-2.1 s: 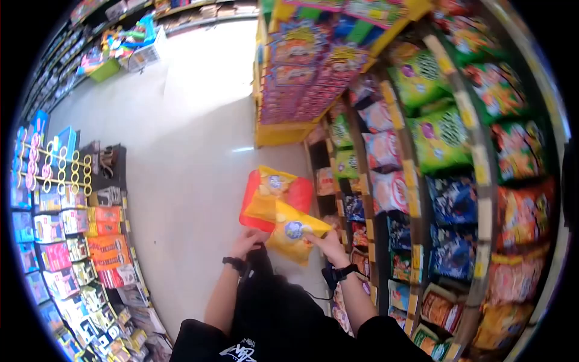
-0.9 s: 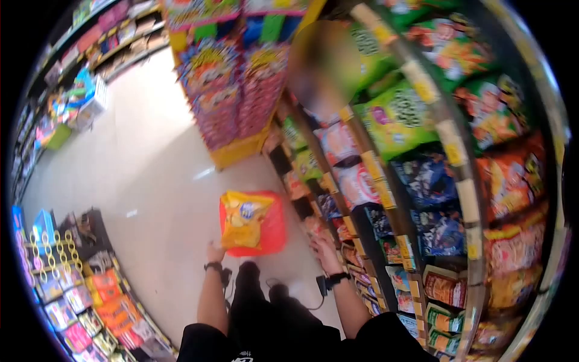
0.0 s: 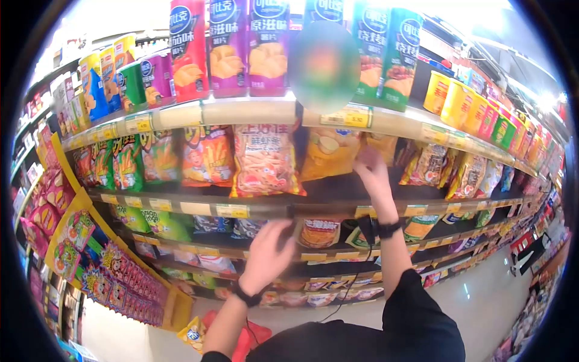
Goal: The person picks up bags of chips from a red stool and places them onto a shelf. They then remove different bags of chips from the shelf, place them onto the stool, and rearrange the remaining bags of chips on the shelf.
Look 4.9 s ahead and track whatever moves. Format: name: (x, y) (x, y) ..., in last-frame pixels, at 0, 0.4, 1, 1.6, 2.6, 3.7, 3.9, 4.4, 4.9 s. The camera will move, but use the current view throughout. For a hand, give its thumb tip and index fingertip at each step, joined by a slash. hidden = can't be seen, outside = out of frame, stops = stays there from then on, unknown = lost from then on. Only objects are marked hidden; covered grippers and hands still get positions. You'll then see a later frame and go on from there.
yellow chip bag: (331, 152) (336, 152) (383, 177) (347, 251) (319, 285) (199, 341) (191, 343) (191, 335) (213, 323)
left hand: (291, 237)/(289, 221) (336, 168)/(320, 147) (381, 184)/(369, 165) (328, 282)/(321, 258) (301, 309)/(294, 286) (209, 360)/(204, 354) (203, 359)/(201, 359) (200, 350)/(197, 353) (224, 348)/(225, 347)
right hand: (356, 160)/(363, 146) (354, 144)/(358, 135) (414, 161)/(401, 160) (363, 266)/(367, 235) (333, 297)/(347, 266) (205, 333)/(202, 324) (190, 333)/(191, 331) (192, 328)/(195, 324) (217, 314)/(219, 312)

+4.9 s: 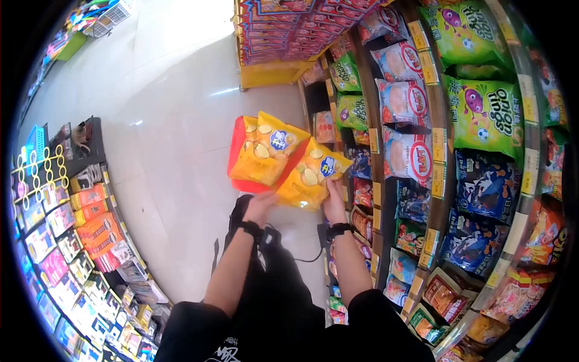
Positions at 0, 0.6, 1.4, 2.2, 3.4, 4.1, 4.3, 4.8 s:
yellow chip bag: (270, 150) (270, 150) (294, 189) (463, 349) (473, 340) stops
yellow chip bag: (313, 176) (302, 167) (302, 161) (302, 161) (302, 161) (302, 161) (302, 161) (303, 177)
left hand: (275, 195)/(274, 188) (256, 193)/(252, 191) (244, 203)/(244, 203) (450, 347)/(453, 343) (470, 346)/(477, 335) (248, 232)/(249, 231) (256, 207)/(259, 208) (275, 198)/(276, 198)
right hand: (329, 178)/(328, 172) (324, 156)/(329, 155) (344, 192)/(346, 190) outside outside (343, 227)/(342, 224) (332, 176)/(334, 172) (324, 158)/(326, 152)

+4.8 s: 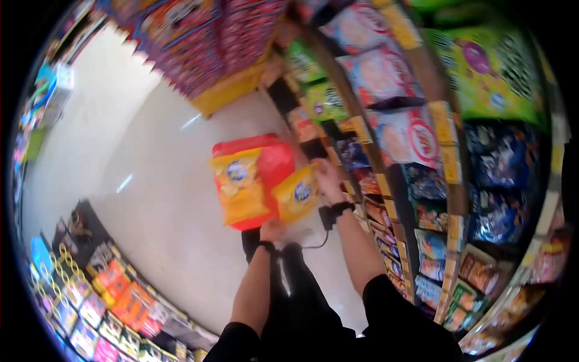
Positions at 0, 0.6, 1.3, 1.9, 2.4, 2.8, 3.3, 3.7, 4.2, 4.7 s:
yellow chip bag: (240, 186) (240, 186) (240, 186) (240, 186) (240, 186) (240, 186) (239, 184) (256, 208) (348, 237) (461, 320)
yellow chip bag: (298, 193) (433, 273) (523, 305) (529, 282) stops
left hand: (278, 222)/(279, 221) (398, 264)/(403, 250) (516, 318)/(515, 313) (526, 296)/(524, 288) (525, 302)/(525, 298) (353, 315)/(357, 301) (229, 231)/(221, 224) (243, 234)/(242, 229) (316, 258)/(319, 237) (438, 315)/(443, 301)
right hand: (312, 168)/(312, 160) (475, 318)/(481, 319) unknown

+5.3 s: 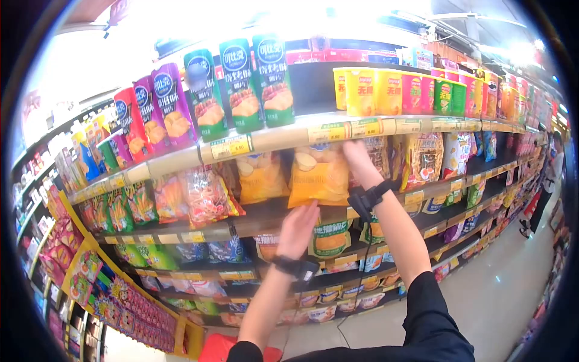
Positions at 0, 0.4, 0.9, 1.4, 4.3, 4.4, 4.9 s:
left hand: (301, 207)/(307, 204) (310, 203)/(320, 202) (303, 207)/(304, 202) (266, 200)/(261, 203) (264, 205)/(258, 209) stops
right hand: (344, 136)/(341, 134) (337, 145)/(340, 138) (352, 163)/(358, 152) (367, 187)/(370, 186) (370, 179)/(373, 172) stops

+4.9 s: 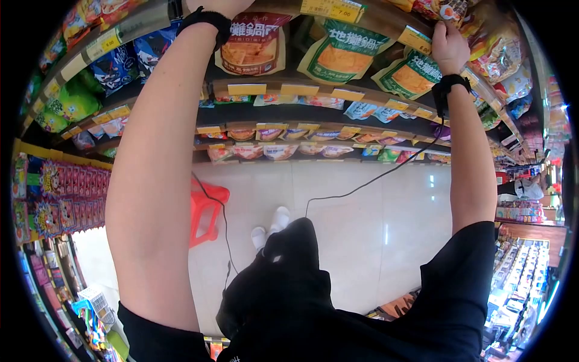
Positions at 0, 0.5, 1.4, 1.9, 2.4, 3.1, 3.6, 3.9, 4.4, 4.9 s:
right hand: (440, 20)/(441, 16) (441, 21)/(441, 15) (441, 20)/(440, 16) (441, 21)/(441, 16) (440, 21)/(440, 18) (441, 23)/(441, 21) (445, 23)/(446, 26) stops

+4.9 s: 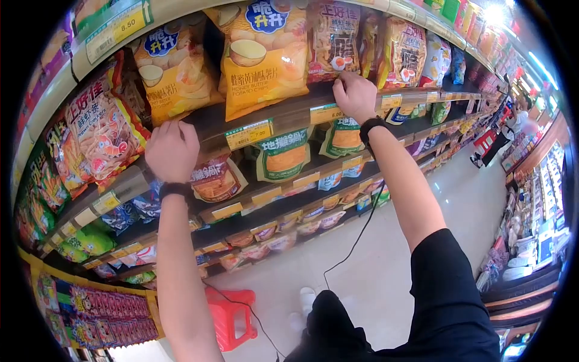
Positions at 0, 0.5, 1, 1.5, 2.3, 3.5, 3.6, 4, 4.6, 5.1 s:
yellow chip bag: (264, 56) (264, 56) (264, 56) (264, 56) (264, 56) (264, 56) (264, 56) (264, 62) (220, 285) (209, 346)
left hand: (182, 120)/(179, 126) (181, 120)/(180, 128) (181, 121)/(179, 128) (180, 122)/(178, 129) (182, 122)/(180, 129) (193, 118)/(185, 124) (217, 102)/(202, 106) (248, 89)/(240, 85) (227, 331)/(216, 302) outside/(203, 358)

